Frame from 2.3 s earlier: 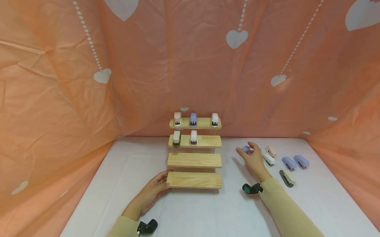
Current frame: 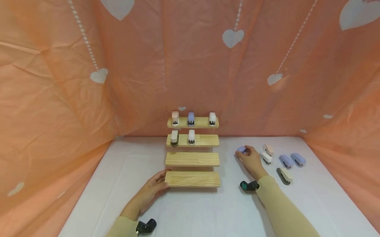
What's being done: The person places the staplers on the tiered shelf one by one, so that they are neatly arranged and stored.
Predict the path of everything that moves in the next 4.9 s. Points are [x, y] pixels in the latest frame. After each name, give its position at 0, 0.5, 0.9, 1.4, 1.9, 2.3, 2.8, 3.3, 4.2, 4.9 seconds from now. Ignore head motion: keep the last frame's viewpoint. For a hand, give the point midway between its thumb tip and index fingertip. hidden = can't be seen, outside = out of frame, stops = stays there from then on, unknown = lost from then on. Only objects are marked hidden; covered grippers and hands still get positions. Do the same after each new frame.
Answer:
lavender mini stapler: [242, 150] [235, 143] [221, 137] [209, 139] stops
right hand: [240, 149] [233, 143] [218, 138] [206, 139] [205, 138] [205, 137] [205, 136] [213, 137] [269, 158] [274, 164]

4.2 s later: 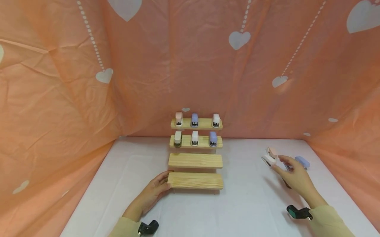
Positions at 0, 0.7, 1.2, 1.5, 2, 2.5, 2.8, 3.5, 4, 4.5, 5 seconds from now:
cream and olive stapler: [290, 180] [290, 180] [289, 178] [287, 179] [270, 175] [235, 164] [213, 160] [185, 157] [181, 158] stops
right hand: [273, 161] [277, 167] [279, 174] [281, 176] [267, 171] [234, 163] [210, 161] [180, 157] [176, 159] [175, 158] unknown

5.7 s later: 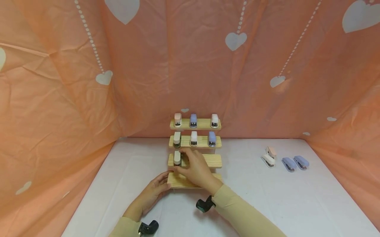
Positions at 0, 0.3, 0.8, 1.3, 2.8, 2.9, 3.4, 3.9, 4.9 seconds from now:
white mini stapler: [268, 161] [268, 161] [268, 161] [268, 161] [269, 160] [268, 160] [266, 160] [265, 162] [260, 164]
right hand: [175, 160] [174, 159] [175, 160] [205, 163] [264, 158] [263, 159] [262, 161] [261, 161] [258, 162]

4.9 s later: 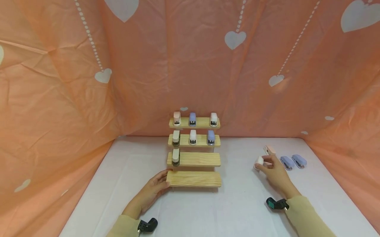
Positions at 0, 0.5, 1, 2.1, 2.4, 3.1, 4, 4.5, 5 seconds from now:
white mini stapler: [259, 163] [243, 157] [224, 156] [195, 156] stops
right hand: [257, 161] [241, 159] [221, 159] [192, 158] [192, 159] [192, 159] [221, 158] [260, 153] [278, 155]

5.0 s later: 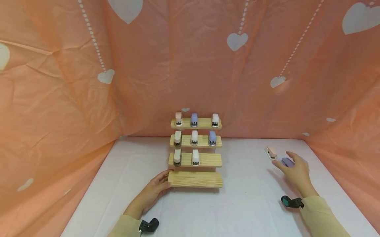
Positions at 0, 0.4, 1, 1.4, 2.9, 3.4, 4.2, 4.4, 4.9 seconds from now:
lavender mini stapler: [288, 163] [288, 162] [288, 163] [286, 164] [264, 152] [232, 151] [215, 156] stops
right hand: [279, 156] [280, 158] [284, 161] [287, 161] [261, 150] [229, 151] [212, 156] stops

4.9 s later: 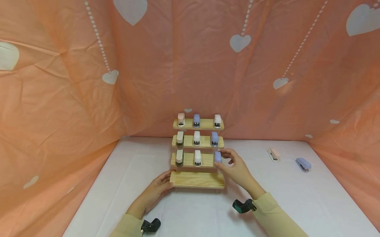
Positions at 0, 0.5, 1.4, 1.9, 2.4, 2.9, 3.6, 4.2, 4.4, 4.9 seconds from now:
pink mini stapler: [274, 154] [274, 154] [274, 154] [273, 153] [273, 154] [273, 153] [272, 153] [271, 153] [271, 155] [260, 166]
right hand: [215, 157] [231, 156] [270, 148] [270, 153] [272, 153] [273, 152] [273, 150] [270, 151] [269, 153] [258, 164]

